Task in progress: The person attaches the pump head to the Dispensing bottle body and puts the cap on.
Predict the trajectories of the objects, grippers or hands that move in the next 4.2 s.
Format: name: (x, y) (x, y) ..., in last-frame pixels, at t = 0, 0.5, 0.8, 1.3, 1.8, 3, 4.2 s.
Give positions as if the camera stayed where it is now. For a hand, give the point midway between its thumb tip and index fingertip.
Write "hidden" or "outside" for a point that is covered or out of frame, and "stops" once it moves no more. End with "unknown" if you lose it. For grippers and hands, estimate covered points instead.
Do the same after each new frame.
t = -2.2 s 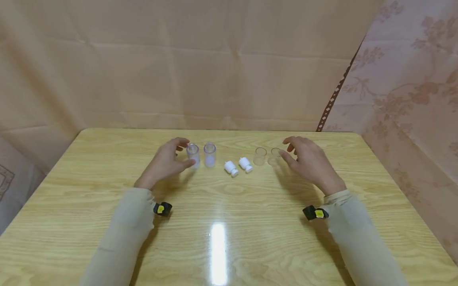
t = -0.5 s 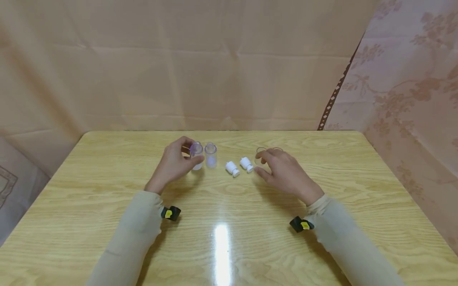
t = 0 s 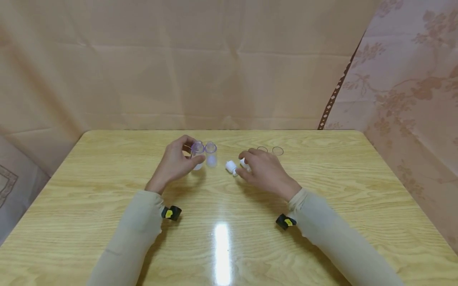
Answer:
clear plastic bottle body: (198, 155) (198, 155) (198, 156) (199, 154) (200, 154) (206, 153) (214, 158)
white pump head: (232, 168) (230, 167) (230, 167) (229, 169) (235, 162) (249, 151) (249, 147)
left hand: (201, 151) (203, 152) (203, 152) (203, 151) (205, 150) (214, 151) (222, 159)
right hand: (239, 165) (230, 164) (230, 167) (231, 169) (233, 162) (244, 152) (246, 149)

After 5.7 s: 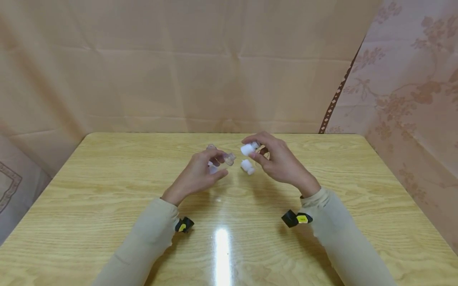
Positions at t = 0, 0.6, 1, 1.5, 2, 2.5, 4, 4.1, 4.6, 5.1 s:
clear plastic bottle body: (222, 164) (225, 167) (227, 167) stops
white pump head: (249, 149) (247, 151) (244, 154) (244, 157) stops
right hand: (247, 150) (244, 153) (242, 155) (241, 159) stops

